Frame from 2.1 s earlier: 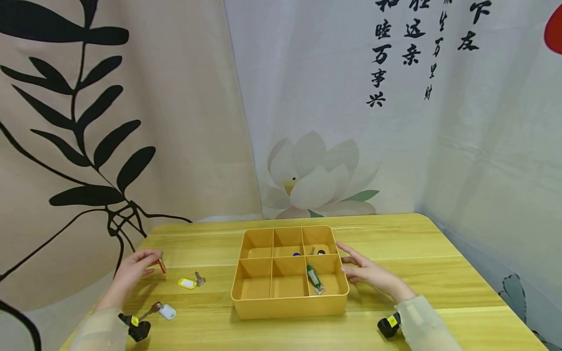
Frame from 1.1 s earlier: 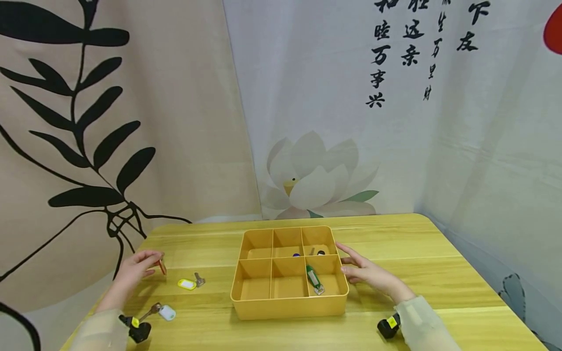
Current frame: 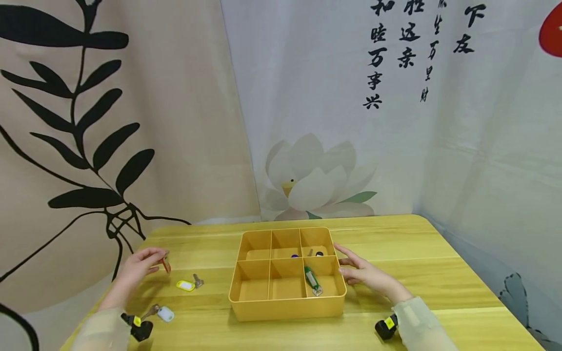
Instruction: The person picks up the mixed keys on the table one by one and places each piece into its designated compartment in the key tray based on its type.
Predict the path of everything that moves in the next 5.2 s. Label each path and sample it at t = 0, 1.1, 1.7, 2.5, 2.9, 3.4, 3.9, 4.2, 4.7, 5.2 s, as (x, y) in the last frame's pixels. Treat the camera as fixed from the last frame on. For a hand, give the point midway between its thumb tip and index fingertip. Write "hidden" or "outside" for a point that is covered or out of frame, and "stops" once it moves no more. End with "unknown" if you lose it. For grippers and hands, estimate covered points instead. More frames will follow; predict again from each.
key with red tag: (167, 264) (173, 259) (178, 257) (186, 255) (189, 254) (191, 252) (195, 249) (198, 248) (204, 246) (208, 242)
left hand: (161, 251) (168, 246) (172, 243) (180, 241) (184, 240) (186, 238) (193, 235) (194, 235) (200, 233) (204, 230)

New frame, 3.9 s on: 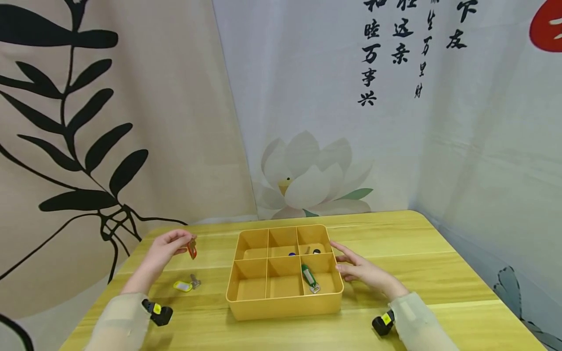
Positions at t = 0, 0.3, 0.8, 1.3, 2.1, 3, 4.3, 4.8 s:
key with red tag: (191, 250) (194, 248) (200, 247) (204, 243) (217, 240) (229, 236) (247, 235) (250, 237)
left hand: (188, 236) (189, 235) (196, 234) (200, 230) (214, 226) (227, 223) (244, 224) (247, 226)

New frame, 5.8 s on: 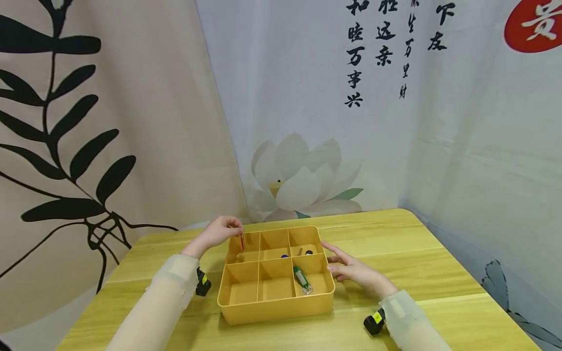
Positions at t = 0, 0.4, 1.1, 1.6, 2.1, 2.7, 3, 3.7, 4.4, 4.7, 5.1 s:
key with red tag: (242, 241) (244, 240) (248, 241) (250, 243) (248, 246) (247, 258) stops
left hand: (238, 230) (240, 230) (244, 230) (244, 233) (244, 236) (232, 234) (203, 239) (173, 280) (177, 287) stops

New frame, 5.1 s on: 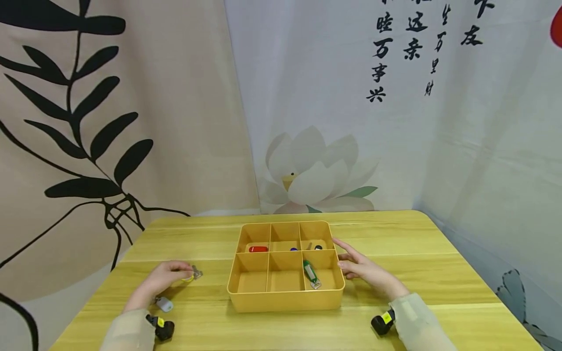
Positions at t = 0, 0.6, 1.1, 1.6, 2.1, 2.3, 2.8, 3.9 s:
key with yellow tag: (193, 275) (193, 275) (194, 274) (194, 272) (188, 266) (188, 267) (184, 261) (179, 258)
left hand: (188, 272) (189, 273) (189, 274) (187, 270) (184, 258) (183, 255) (177, 251) (174, 246)

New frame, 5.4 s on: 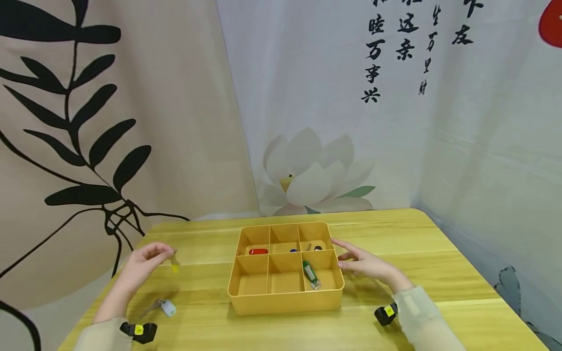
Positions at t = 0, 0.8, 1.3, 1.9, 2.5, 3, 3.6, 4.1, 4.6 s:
key with yellow tag: (175, 262) (172, 257) (172, 256) (172, 255) (178, 251) (185, 251) (186, 251) (191, 250) (197, 249)
left hand: (167, 251) (165, 246) (164, 245) (165, 244) (172, 240) (179, 239) (181, 239) (186, 240) (191, 237)

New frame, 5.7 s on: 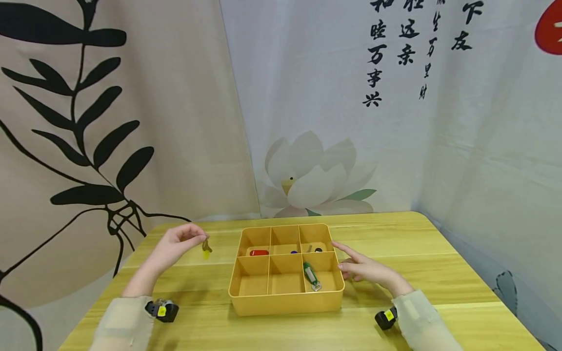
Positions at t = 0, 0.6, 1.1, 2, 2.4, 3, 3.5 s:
key with yellow tag: (206, 249) (210, 251) (215, 252) (227, 253) (229, 255) (237, 258) (247, 263)
left hand: (201, 237) (206, 240) (211, 240) (222, 242) (224, 245) (235, 247) (244, 252)

